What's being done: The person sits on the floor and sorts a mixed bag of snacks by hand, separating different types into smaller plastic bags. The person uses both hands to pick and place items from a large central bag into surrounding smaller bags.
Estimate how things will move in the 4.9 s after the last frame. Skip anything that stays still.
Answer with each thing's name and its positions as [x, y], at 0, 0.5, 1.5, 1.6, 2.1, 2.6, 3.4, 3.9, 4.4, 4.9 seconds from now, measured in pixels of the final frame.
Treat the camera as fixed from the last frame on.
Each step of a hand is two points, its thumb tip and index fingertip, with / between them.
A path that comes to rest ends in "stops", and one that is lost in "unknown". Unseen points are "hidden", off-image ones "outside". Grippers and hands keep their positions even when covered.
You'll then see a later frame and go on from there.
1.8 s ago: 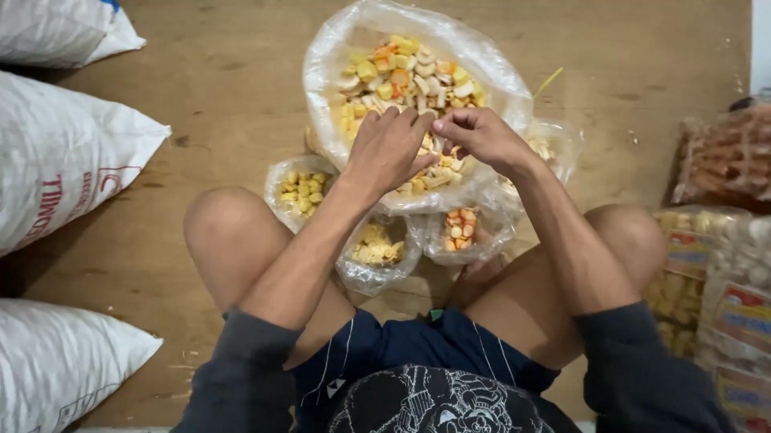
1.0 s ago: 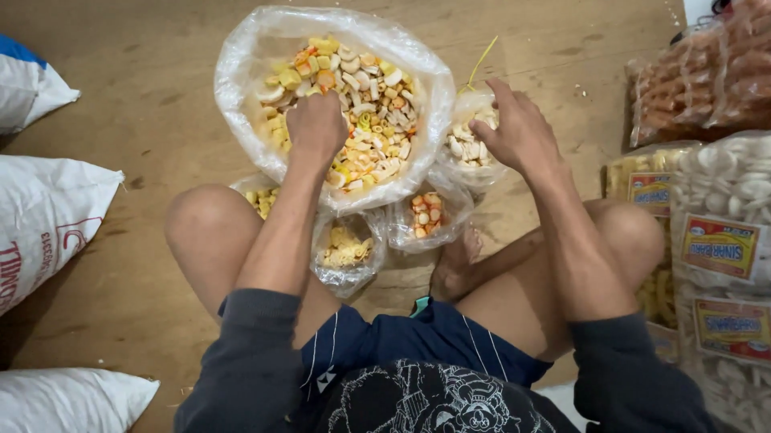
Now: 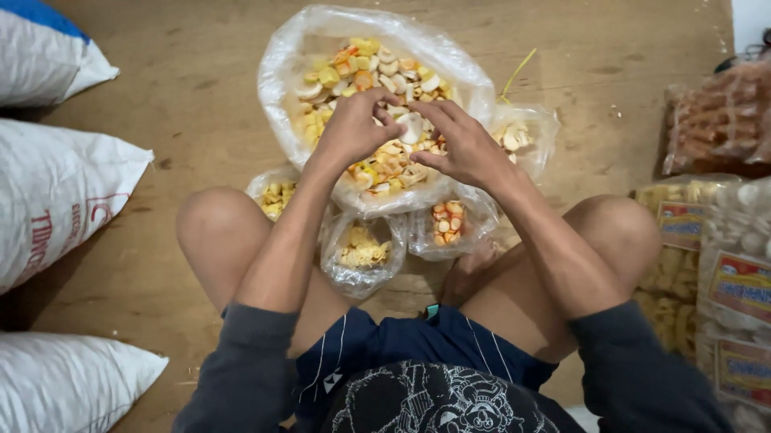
white cracker piece: hidden hidden hidden hidden [424, 134] [480, 126] hidden hidden hidden hidden
white cracker piece: hidden hidden hidden hidden hidden hidden hidden [358, 109] [418, 129] [501, 120]
left hand: [401, 134]/[401, 109] [365, 122]/[365, 105] [362, 136]/[364, 136] [362, 137]/[364, 135] [422, 142]/[416, 127] [359, 124]/[359, 111] [373, 146]/[371, 141] [346, 137]/[347, 134] [417, 132]/[417, 107] [364, 142]/[365, 141]
right hand: [413, 158]/[409, 104] [405, 151]/[386, 117] [540, 158]/[515, 118] [528, 144]/[514, 107] [428, 154]/[428, 122] [486, 140]/[486, 126] [506, 131]/[506, 114] [476, 123]/[475, 111] [426, 148]/[418, 119] [502, 126]/[499, 113]

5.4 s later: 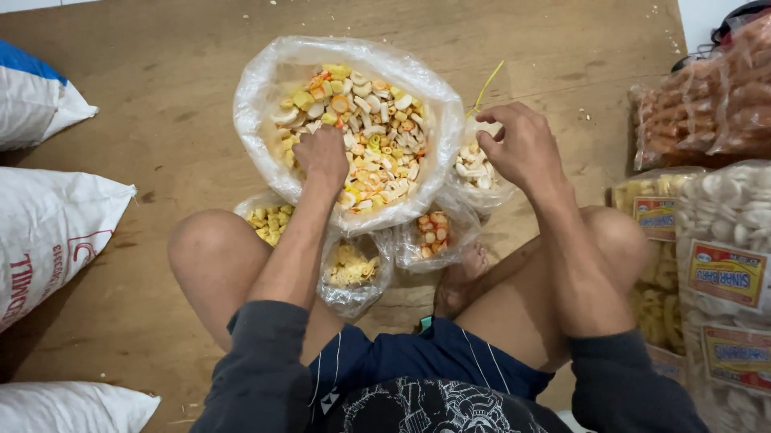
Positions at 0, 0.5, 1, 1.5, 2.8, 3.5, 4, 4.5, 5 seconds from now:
white cracker piece: hidden [336, 133] [356, 137] [389, 143] hidden hidden hidden hidden hidden
white cracker piece: hidden hidden hidden hidden hidden hidden hidden [348, 133] [441, 134]
left hand: [333, 155]/[329, 149] [336, 156]/[320, 137] [365, 158]/[353, 130] [363, 136]/[364, 120] [359, 158]/[356, 155] [362, 135]/[367, 112] [325, 147]/[322, 134] [352, 155]/[337, 131] [383, 160]/[380, 135]
right hand: [481, 134]/[480, 120] [420, 147]/[414, 136] [379, 167]/[363, 133] [398, 155]/[397, 141] [450, 149]/[446, 138] [469, 154]/[467, 138] [484, 142]/[482, 118] [437, 158]/[426, 134] [442, 145]/[437, 127]

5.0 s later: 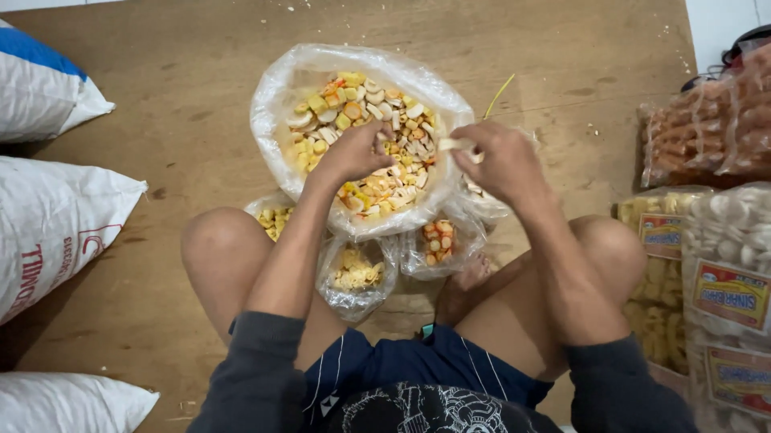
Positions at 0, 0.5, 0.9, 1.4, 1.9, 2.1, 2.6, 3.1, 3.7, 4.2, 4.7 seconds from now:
left hand: [394, 167]/[393, 143] [386, 178]/[392, 177] [409, 167]/[405, 162] [413, 160]/[410, 153] [381, 195]/[380, 186] [375, 188]/[374, 183] [379, 159]/[385, 151] [369, 166]/[370, 159] [347, 177]/[353, 169] stops
right hand: [454, 155]/[449, 138] [497, 171]/[507, 132] [446, 167]/[444, 134] [435, 163]/[433, 140] [493, 152]/[503, 113] [490, 165]/[508, 125] [465, 145]/[465, 113] [402, 178]/[392, 163] [375, 169]/[367, 158] [374, 168]/[372, 162] [369, 155]/[371, 151]

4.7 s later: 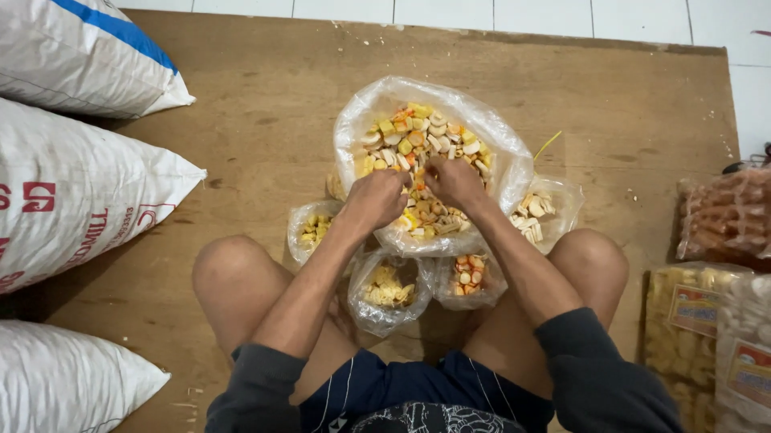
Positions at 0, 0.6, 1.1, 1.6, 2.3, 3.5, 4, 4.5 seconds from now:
round orange-yellow cracker: hidden [437, 172] [446, 174] [464, 163] [463, 173] hidden hidden hidden
left hand: [406, 200]/[409, 191] [439, 190]/[432, 168] [444, 190]/[439, 172] [431, 175]/[410, 170] [463, 189]/[459, 166] [425, 201]/[435, 202] [432, 192]/[441, 188] [463, 180]/[465, 157]
right hand: [424, 181]/[425, 178] [443, 180]/[442, 169] [451, 182]/[451, 172] [467, 170]/[470, 166] [469, 182]/[470, 174] [491, 279]/[476, 262] [486, 244]/[472, 233] [465, 197]/[464, 174]

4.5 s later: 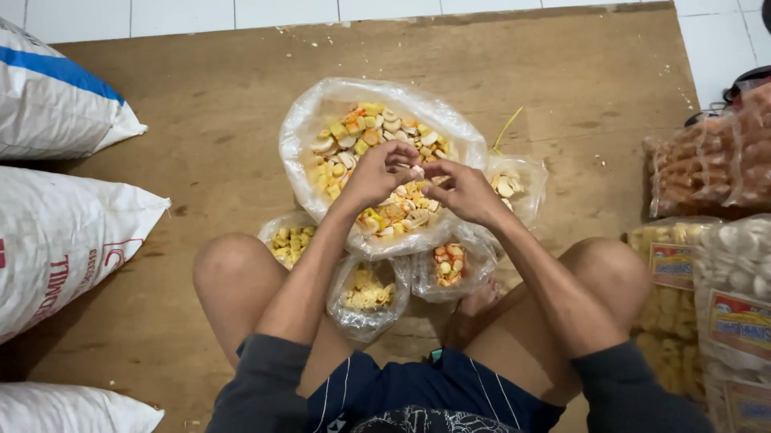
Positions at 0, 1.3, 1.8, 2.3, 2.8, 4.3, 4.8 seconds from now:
left hand: [417, 174]/[417, 151] [404, 197]/[409, 191] [416, 183]/[417, 175] [369, 198]/[371, 198] [410, 198]/[421, 168] [427, 174]/[427, 171] [411, 201]/[417, 197]
right hand: [423, 191]/[419, 167] [442, 200]/[429, 170] [443, 194]/[440, 176] [513, 185]/[516, 162] [443, 199]/[435, 167] [449, 185]/[441, 157] [470, 185]/[462, 159]

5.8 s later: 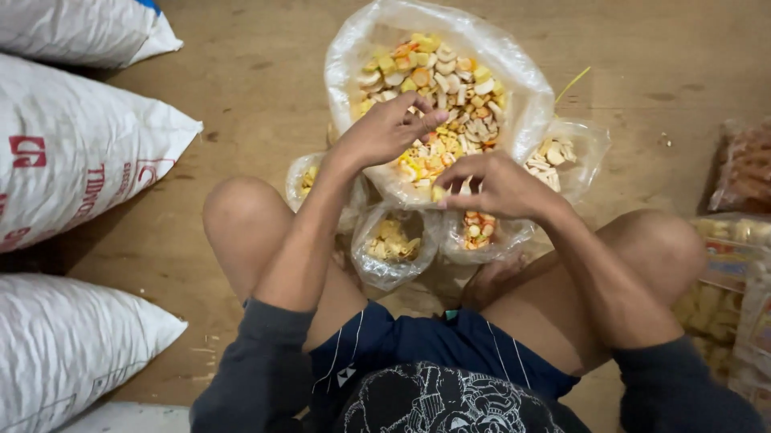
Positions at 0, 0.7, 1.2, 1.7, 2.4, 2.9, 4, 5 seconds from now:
small yellow snack piece: hidden hidden hidden hidden hidden [455, 135] [418, 181] hidden
left hand: [450, 119]/[434, 118] [425, 127]/[417, 120] [426, 140]/[427, 129] [466, 140]/[473, 126] [427, 161]/[429, 159] [451, 150]/[450, 139] [407, 201]/[407, 193] [424, 153]/[427, 141]
right hand: [441, 204]/[435, 188] [469, 165]/[464, 157] [451, 150]/[450, 143] [521, 146]/[512, 126] [545, 130]/[544, 116] [458, 146]/[453, 122] [421, 200]/[415, 173] [460, 141]/[440, 119]

